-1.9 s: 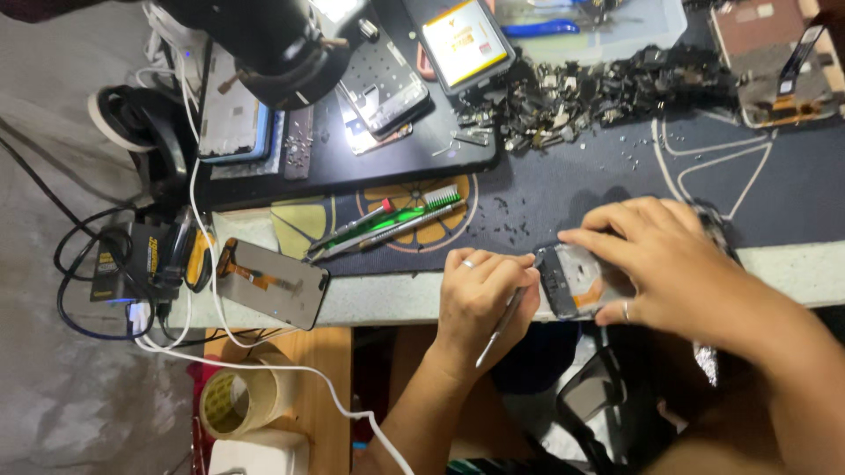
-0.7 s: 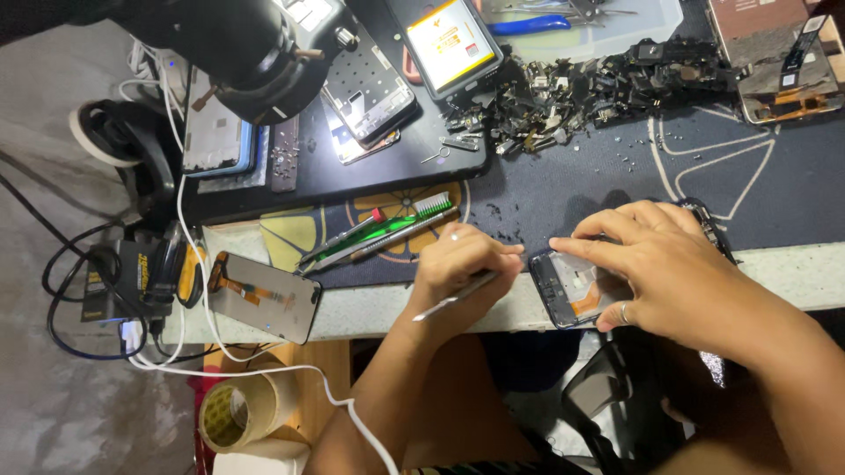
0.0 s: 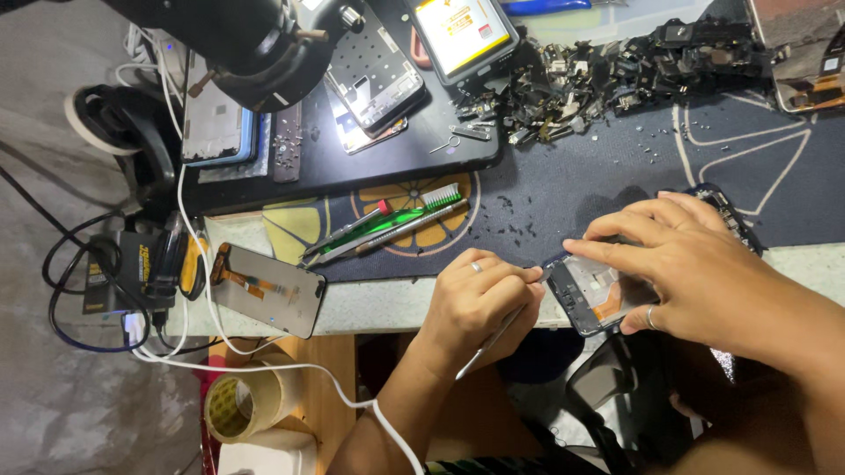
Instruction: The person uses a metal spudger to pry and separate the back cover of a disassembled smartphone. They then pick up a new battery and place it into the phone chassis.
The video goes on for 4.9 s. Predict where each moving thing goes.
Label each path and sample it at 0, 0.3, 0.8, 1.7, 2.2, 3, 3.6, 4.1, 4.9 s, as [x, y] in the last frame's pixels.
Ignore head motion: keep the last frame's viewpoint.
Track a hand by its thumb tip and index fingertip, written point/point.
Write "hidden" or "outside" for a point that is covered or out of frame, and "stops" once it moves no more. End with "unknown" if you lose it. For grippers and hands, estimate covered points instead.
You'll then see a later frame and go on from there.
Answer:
thin metal spudger: [499, 331] [500, 325] [498, 307] [477, 315] [495, 340] [498, 328] [497, 327] [499, 315] [487, 316]
right hand: [623, 332]/[562, 247] [623, 331]/[563, 246] [620, 332]/[559, 249] [609, 340]/[552, 255] [611, 342]/[558, 254] [607, 341]/[558, 252] [608, 344]/[559, 254] [611, 345]/[560, 257] [609, 340]/[567, 266]

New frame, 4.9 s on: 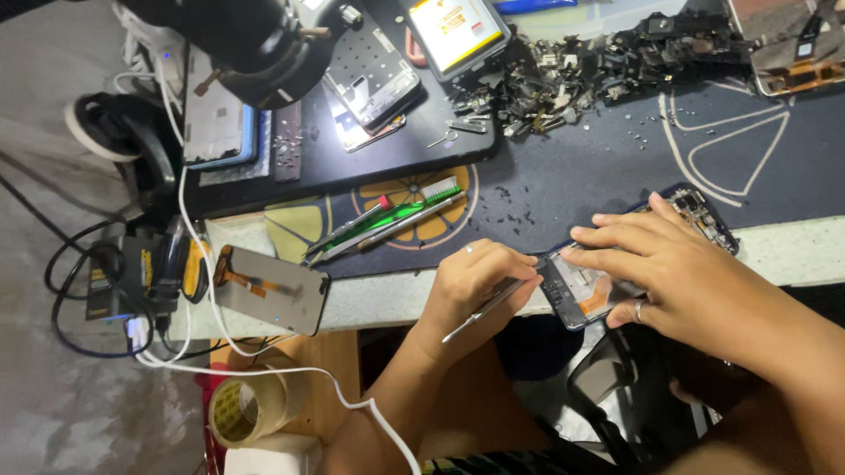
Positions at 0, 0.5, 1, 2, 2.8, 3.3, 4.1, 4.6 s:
left hand: [535, 282]/[525, 274] [537, 271]/[518, 275] [536, 274]/[518, 276] [529, 276]/[510, 282] stops

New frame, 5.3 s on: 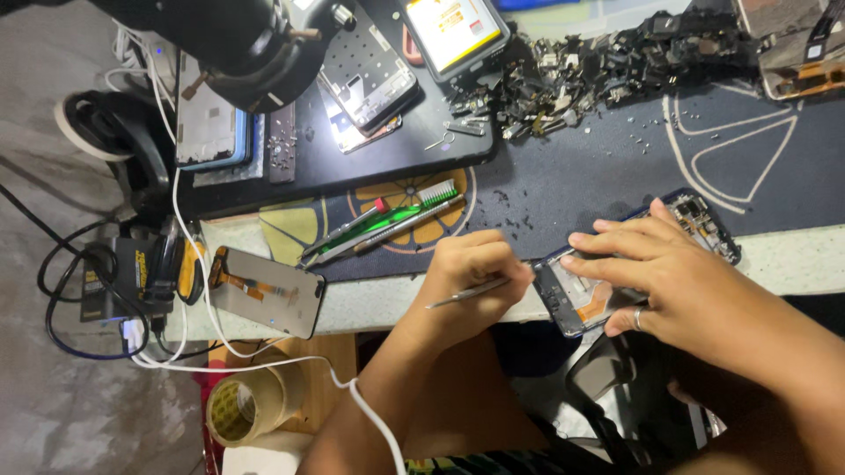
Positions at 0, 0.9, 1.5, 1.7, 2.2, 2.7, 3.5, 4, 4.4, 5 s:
thin metal spudger: [481, 288] [481, 290] [458, 284] [457, 284] [453, 285] [446, 276] [455, 275] stops
opened dark phone chassis with orange flex cable: [635, 263] [632, 259] [644, 265] [644, 265] [650, 260] [650, 262] [658, 259] [653, 259] stops
left hand: [531, 278]/[515, 280] [530, 273]/[512, 278] [521, 259]/[499, 260] [519, 257]/[496, 257] [515, 252]/[495, 252] [498, 250]/[486, 239] [501, 247]/[492, 233] stops
right hand: [605, 334]/[567, 264] [607, 330]/[568, 263] [576, 277]/[581, 242] [554, 277]/[550, 252] [576, 273]/[568, 261] [595, 262]/[569, 237] [572, 277]/[565, 271] [572, 267]/[567, 263] [562, 246]/[572, 230] [580, 200]/[592, 198]

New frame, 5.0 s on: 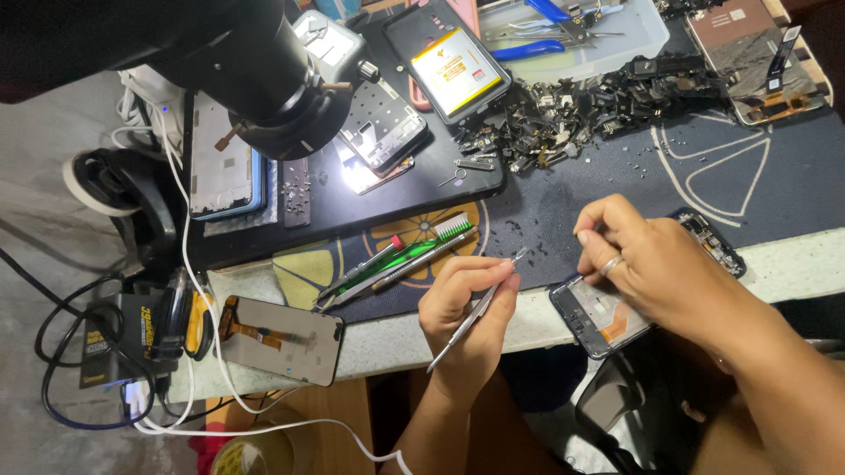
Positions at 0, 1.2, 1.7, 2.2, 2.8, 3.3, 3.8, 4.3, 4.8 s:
thin metal spudger: [475, 311] [467, 302] [498, 336] [523, 347] [524, 339] stops
left hand: [517, 281]/[507, 269] [501, 279]/[491, 269] [535, 312]/[533, 305] [559, 325]/[549, 320] [557, 317]/[548, 321] [565, 310]/[550, 315] stops
right hand: [579, 236]/[588, 233] [631, 349]/[595, 256] [638, 365]/[593, 269] [620, 356]/[592, 275] stops

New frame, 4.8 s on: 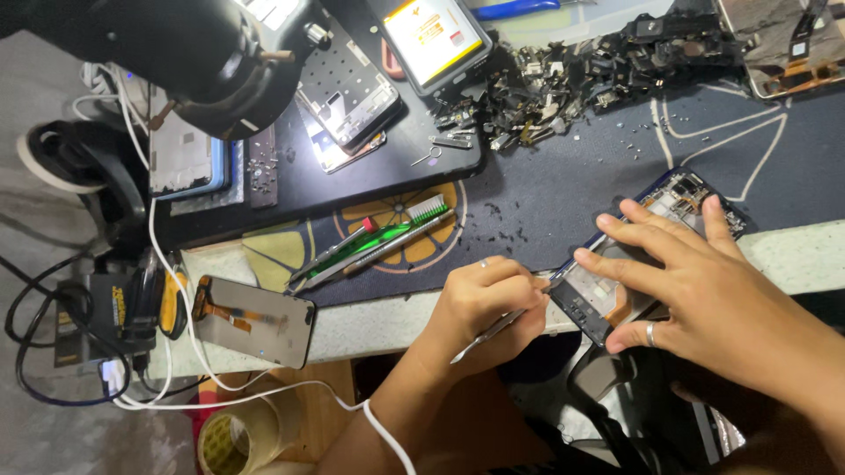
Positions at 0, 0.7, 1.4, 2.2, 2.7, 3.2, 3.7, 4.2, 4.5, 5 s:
thin metal spudger: [502, 321] [513, 318] [514, 319] [516, 319] [503, 317] [514, 312] [510, 314] [505, 312] [513, 307] [516, 308]
left hand: [544, 297]/[533, 301] [554, 293]/[539, 299] [554, 296]/[541, 302] [551, 299]/[540, 304] [544, 294]/[529, 300] [556, 286]/[537, 298] [550, 290]/[533, 300] [547, 289]/[529, 296] [555, 284]/[538, 293] [555, 287]/[538, 295]

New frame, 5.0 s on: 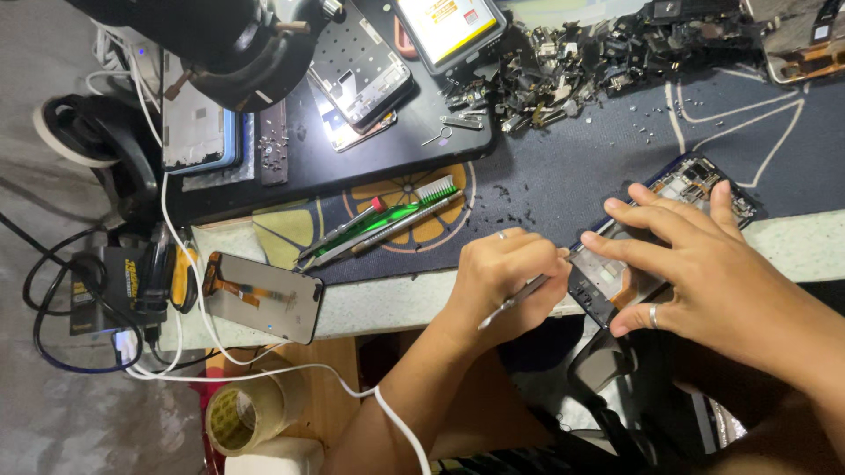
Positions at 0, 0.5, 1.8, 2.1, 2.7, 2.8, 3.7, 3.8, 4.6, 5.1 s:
thin metal spudger: [524, 290] [518, 306] [522, 317] [522, 318] [522, 313] [523, 310] [524, 311] [522, 313] [526, 312] [515, 319]
opened dark phone chassis with orange flex cable: [660, 240] [657, 243] [662, 251] [665, 253] [663, 248] [663, 248] [663, 248] [663, 248] [663, 248] [650, 265]
left hand: [563, 270]/[546, 278] [550, 285]/[533, 289] [553, 293]/[538, 299] [554, 296]/[540, 302] [554, 293]/[538, 299] [551, 290]/[536, 297] [554, 287]/[542, 293] [555, 290]/[542, 293] [556, 290]/[546, 292] [546, 293]/[538, 296]
right hand: [620, 329]/[592, 244] [605, 315]/[590, 242] [591, 265]/[588, 263] [594, 260]/[587, 258] [603, 254]/[601, 233] [599, 251]/[598, 227] [544, 214]/[551, 207] [531, 232]/[536, 216] [616, 259]/[626, 189] [599, 352]/[589, 237]

